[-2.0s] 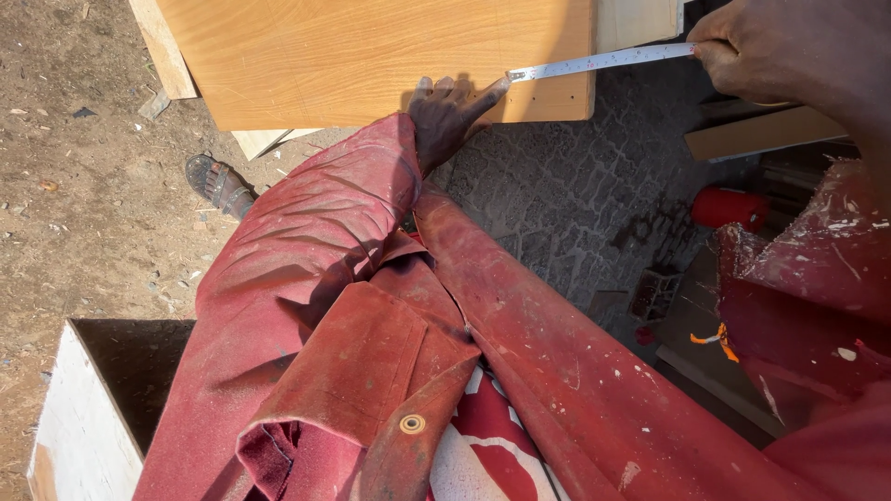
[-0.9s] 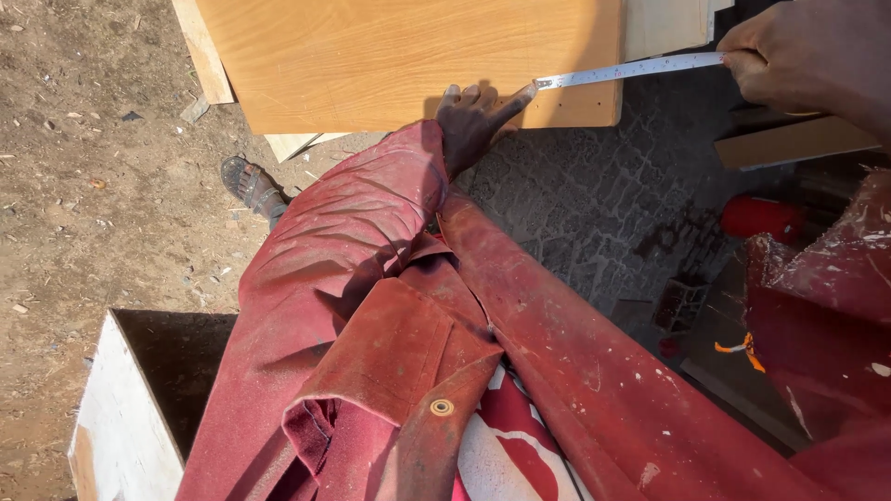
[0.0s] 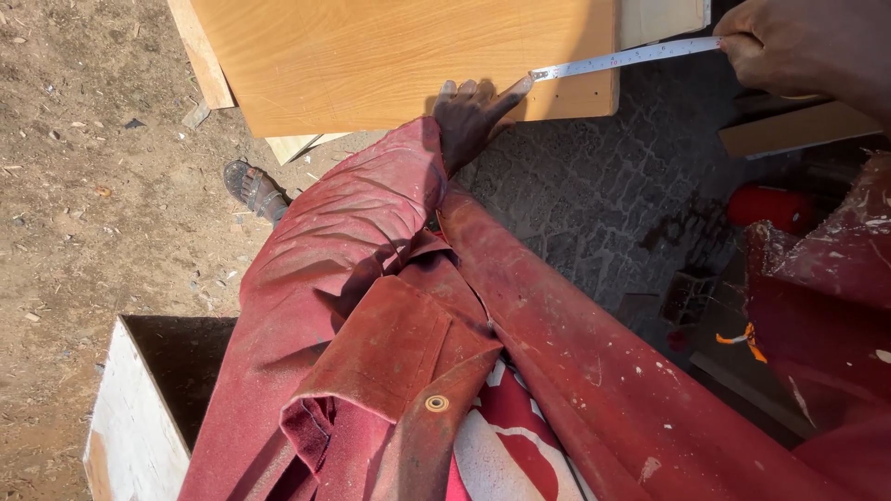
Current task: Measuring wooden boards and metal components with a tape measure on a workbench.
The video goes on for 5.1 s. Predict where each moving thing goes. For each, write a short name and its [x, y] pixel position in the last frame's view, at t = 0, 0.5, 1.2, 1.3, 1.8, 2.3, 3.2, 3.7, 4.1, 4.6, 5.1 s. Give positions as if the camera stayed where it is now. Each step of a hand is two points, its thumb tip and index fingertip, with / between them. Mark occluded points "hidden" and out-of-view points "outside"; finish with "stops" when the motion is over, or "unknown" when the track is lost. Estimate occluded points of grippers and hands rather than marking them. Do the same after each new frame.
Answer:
yellow tape measure: [682, 47] [544, 112] [308, 224] [267, 227] [75, 120] outside hidden hidden hidden hidden hidden
left hand: [513, 121]/[527, 81] [497, 123]/[506, 84] [182, 176]/[223, 165] [107, 172]/[171, 161] outside unknown

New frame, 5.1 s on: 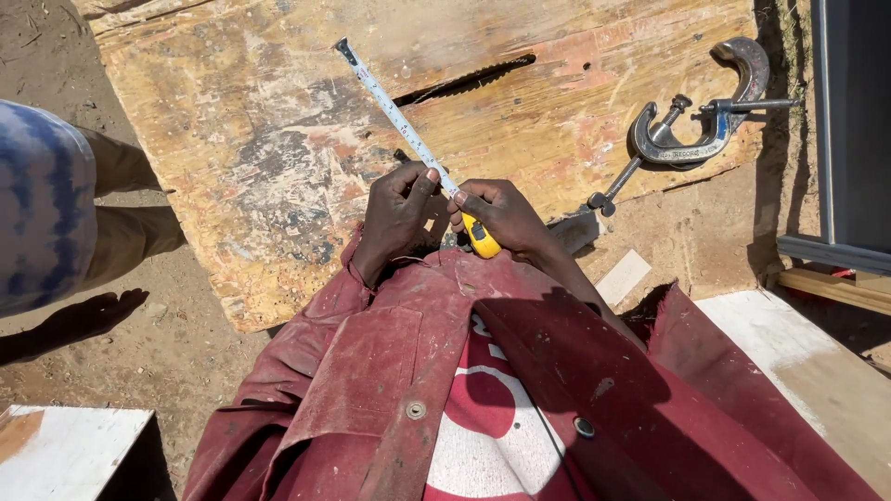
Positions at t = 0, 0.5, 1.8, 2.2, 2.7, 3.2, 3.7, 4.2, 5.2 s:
yellow tape measure: [479, 235] [475, 239] [492, 221] stops
long square steel tube: hidden hidden hidden outside outside [408, 20] [396, 27] stops
left hand: [431, 169]/[439, 187] [351, 156]/[366, 167] [320, 114]/[308, 111] outside [380, 14]/outside [383, 54]/[356, 28] [363, 68]/[325, 38] stops
right hand: [456, 197]/[449, 211] [452, 209]/[448, 227] [481, 183]/[475, 198] stops

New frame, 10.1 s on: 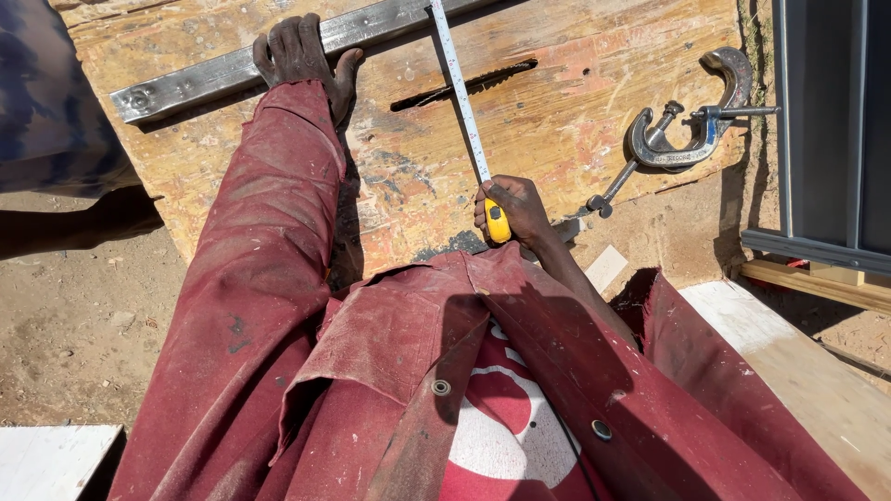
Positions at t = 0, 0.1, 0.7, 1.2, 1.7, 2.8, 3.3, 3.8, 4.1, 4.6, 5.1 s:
yellow tape measure: [497, 221] [497, 222] [496, 220] [495, 221] [495, 219] [496, 218] [495, 219] [495, 221] [494, 213] [509, 248] [513, 211]
long square steel tube: [384, 18] [384, 19] [384, 18] [383, 19] [383, 17] [382, 18] [382, 19] [407, 2] stops
left hand: [356, 53]/[315, 25] [355, 54]/[316, 26] [355, 54]/[315, 26] [356, 55]/[314, 24] [356, 54]/[314, 24] [355, 51]/[314, 22] [355, 52]/[314, 21] [461, 137]/[460, 157] [464, 110]/[464, 146] outside [492, 162]/[500, 175]
right hand: [484, 184]/[479, 201] [484, 183]/[479, 201] [484, 183]/[479, 200] [483, 184]/[479, 201] [483, 183]/[479, 199] [483, 182]/[479, 198] [483, 182]/[478, 198] [478, 182]/[473, 198] [479, 175]/[470, 191] [495, 212]/[486, 230] [502, 175]/[490, 190]

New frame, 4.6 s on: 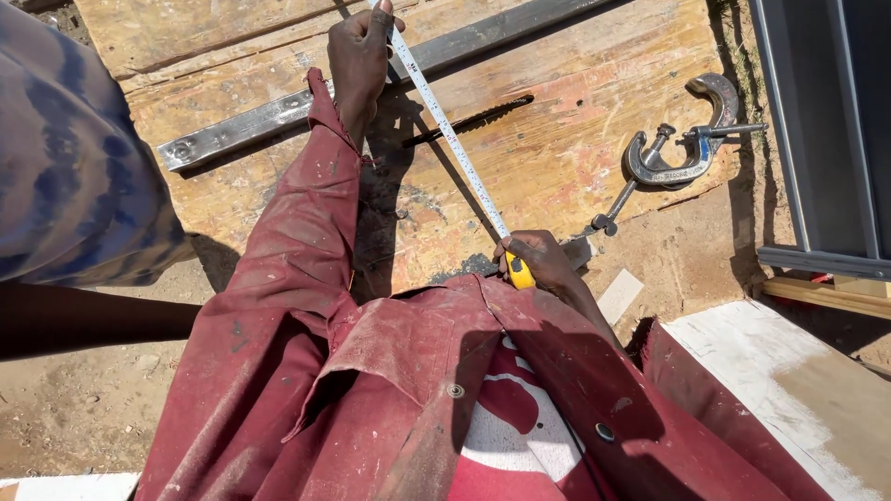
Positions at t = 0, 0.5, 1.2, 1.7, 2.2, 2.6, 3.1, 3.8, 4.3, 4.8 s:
yellow tape measure: [518, 270] [519, 235] [506, 239] [510, 247] [514, 247] [517, 257] [504, 239] [485, 189] stops
left hand: [388, 5]/[405, 35] [497, 191]/[505, 203] [486, 181]/[487, 200] [489, 185]/[490, 208] [479, 156]/[476, 183] [431, 35]/[423, 63] [420, 64]/[431, 77] [390, 111]/[398, 116] stops
right hand: [503, 237]/[495, 254] [507, 202]/[497, 217] [488, 208]/[481, 223] [493, 217]/[485, 232] [498, 216]/[488, 230] [500, 226]/[493, 244] [490, 207]/[484, 226] [471, 158]/[465, 172] stops

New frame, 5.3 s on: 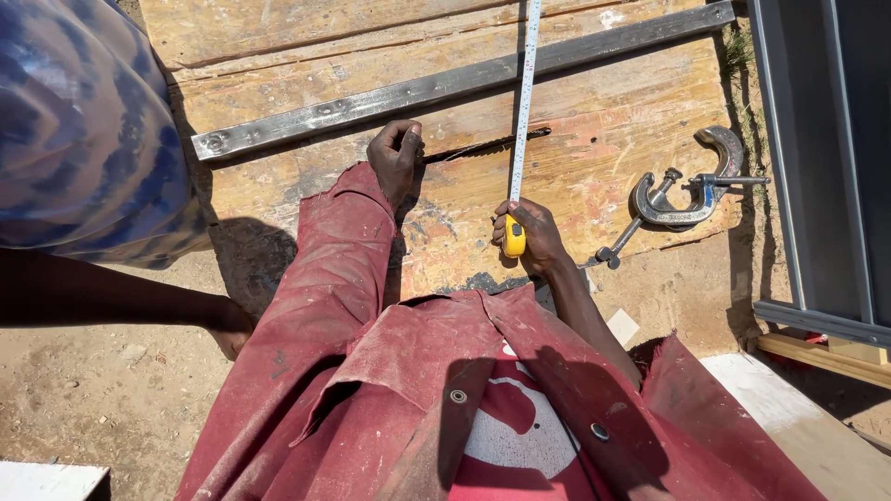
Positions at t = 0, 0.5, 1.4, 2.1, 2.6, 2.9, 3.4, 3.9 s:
yellow tape measure: [515, 235] [513, 239] [517, 280] [514, 246] [510, 246] [508, 245] [512, 252] [513, 257]
left hand: [412, 125]/[418, 129] [460, 174]/[465, 177] [454, 55]/[461, 75] [407, 161]/[412, 159] [418, 165]/[416, 164] stops
right hand: [509, 204]/[496, 211] [506, 205]/[495, 214] [506, 250]/[497, 267] [506, 215]/[495, 229] [503, 215]/[492, 229] [500, 212]/[490, 224] [502, 220]/[493, 234] [502, 227]/[493, 241]

